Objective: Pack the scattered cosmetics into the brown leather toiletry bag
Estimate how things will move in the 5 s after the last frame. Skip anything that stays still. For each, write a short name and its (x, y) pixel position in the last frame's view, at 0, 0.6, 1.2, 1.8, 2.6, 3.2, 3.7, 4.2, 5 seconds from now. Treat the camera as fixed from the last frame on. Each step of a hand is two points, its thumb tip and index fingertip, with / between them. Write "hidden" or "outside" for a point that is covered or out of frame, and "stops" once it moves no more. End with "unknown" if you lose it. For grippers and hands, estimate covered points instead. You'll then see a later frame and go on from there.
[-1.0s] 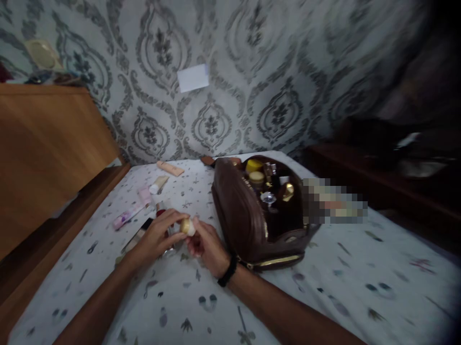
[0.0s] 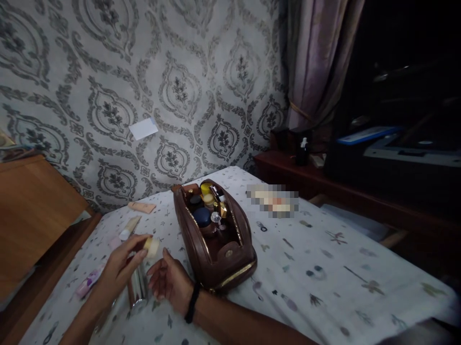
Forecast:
small cream jar with yellow lid: (151, 246) (195, 188) (200, 192) (198, 196) (201, 205) (202, 204) (202, 202) (200, 205) (199, 205)
left hand: (145, 249)/(152, 237) (195, 189)/(196, 186) (197, 193)/(201, 189) (194, 195)/(200, 192) (200, 209)/(203, 201) (200, 207)/(206, 197) (202, 206)/(205, 195) (199, 209)/(201, 201) (201, 192)/(208, 194)
right hand: (166, 244)/(148, 273) (162, 247)/(148, 274) (158, 251)/(146, 277) (150, 251)/(142, 286) (150, 251)/(143, 284) (152, 251)/(143, 284) (150, 252)/(143, 285) stops

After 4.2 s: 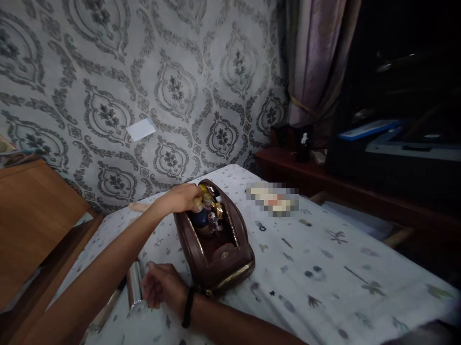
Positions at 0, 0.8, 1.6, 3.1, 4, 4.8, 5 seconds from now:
pink and purple cosmetic tube: hidden hidden hidden hidden (103, 267) (95, 274) (94, 273)
left hand: (196, 210)/(198, 201) (198, 192)/(205, 194) (203, 207)/(202, 199) (195, 202)/(194, 191) (90, 267)/(95, 263) (87, 285)/(85, 289) (87, 282)/(85, 292)
right hand: (149, 254)/(142, 285) (149, 256)/(142, 285) (148, 255)/(142, 285) (150, 255)/(142, 284) (143, 260)/(139, 284) (141, 262)/(140, 282) (141, 263)/(140, 281)

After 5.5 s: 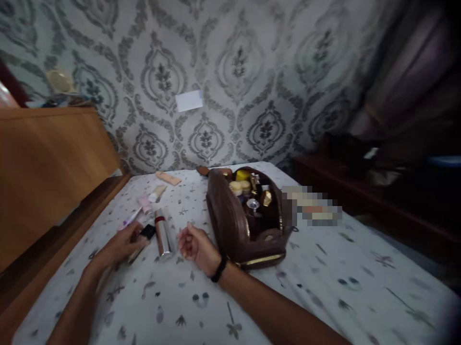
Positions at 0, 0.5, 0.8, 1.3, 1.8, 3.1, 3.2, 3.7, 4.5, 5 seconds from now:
foundation bottle with black cap: (142, 241) (140, 234) (159, 226) (174, 227) (174, 229) (172, 233) (172, 233) (181, 242) (184, 231) (176, 233)
left hand: (148, 238)/(143, 234) (149, 230)/(145, 228) (165, 225)/(159, 213) (174, 225)/(170, 209) (176, 228)/(171, 214) (180, 232)/(177, 209) (180, 231)/(176, 209) (187, 246)/(189, 223) (186, 229)/(185, 206) unknown
right hand: (186, 218)/(178, 238) (184, 227)/(176, 244) (180, 231)/(173, 237) (187, 221)/(177, 231) (187, 219)/(179, 234) (188, 227)/(174, 233) (187, 225)/(175, 233) (187, 223)/(182, 231) (187, 227)/(183, 233) (185, 235)/(178, 232)

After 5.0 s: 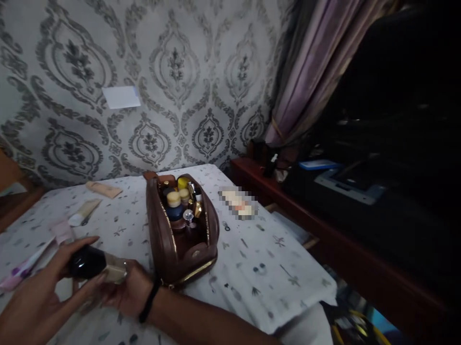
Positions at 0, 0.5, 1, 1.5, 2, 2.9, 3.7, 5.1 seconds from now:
foundation bottle with black cap: (99, 265) (100, 248) (174, 207) (181, 218) (182, 216) (182, 219) (182, 219) (185, 222)

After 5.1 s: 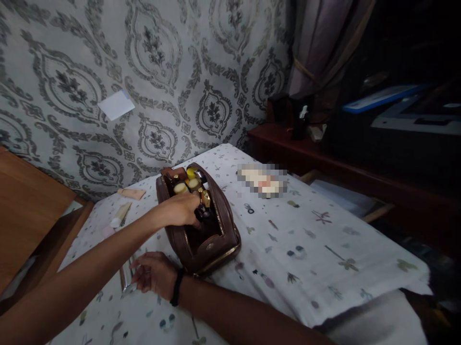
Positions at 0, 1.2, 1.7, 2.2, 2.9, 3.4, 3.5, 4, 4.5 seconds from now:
peach cosmetic tube: (132, 194) (132, 194) (132, 194) (132, 194) (132, 194) (132, 194) (132, 194) (117, 195) (109, 201)
left hand: (197, 227)/(197, 210) (188, 198)/(188, 191) (179, 198)/(179, 190) (181, 188)/(183, 178) (120, 233)/(117, 237) (120, 247)/(115, 248) (118, 245)/(114, 246) (129, 198)/(135, 192) (133, 195)/(132, 190)

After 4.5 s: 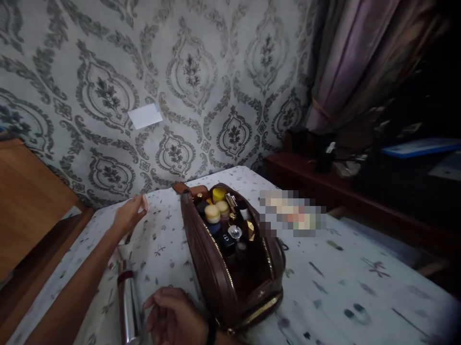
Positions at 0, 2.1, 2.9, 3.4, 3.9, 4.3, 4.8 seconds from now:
peach cosmetic tube: (135, 218) hidden (238, 244) (229, 239) (225, 234) (232, 242) (225, 236)
left hand: (146, 209)/(145, 203) (188, 279)/(222, 260) (199, 280)/(218, 261) (200, 280)/(221, 261) stops

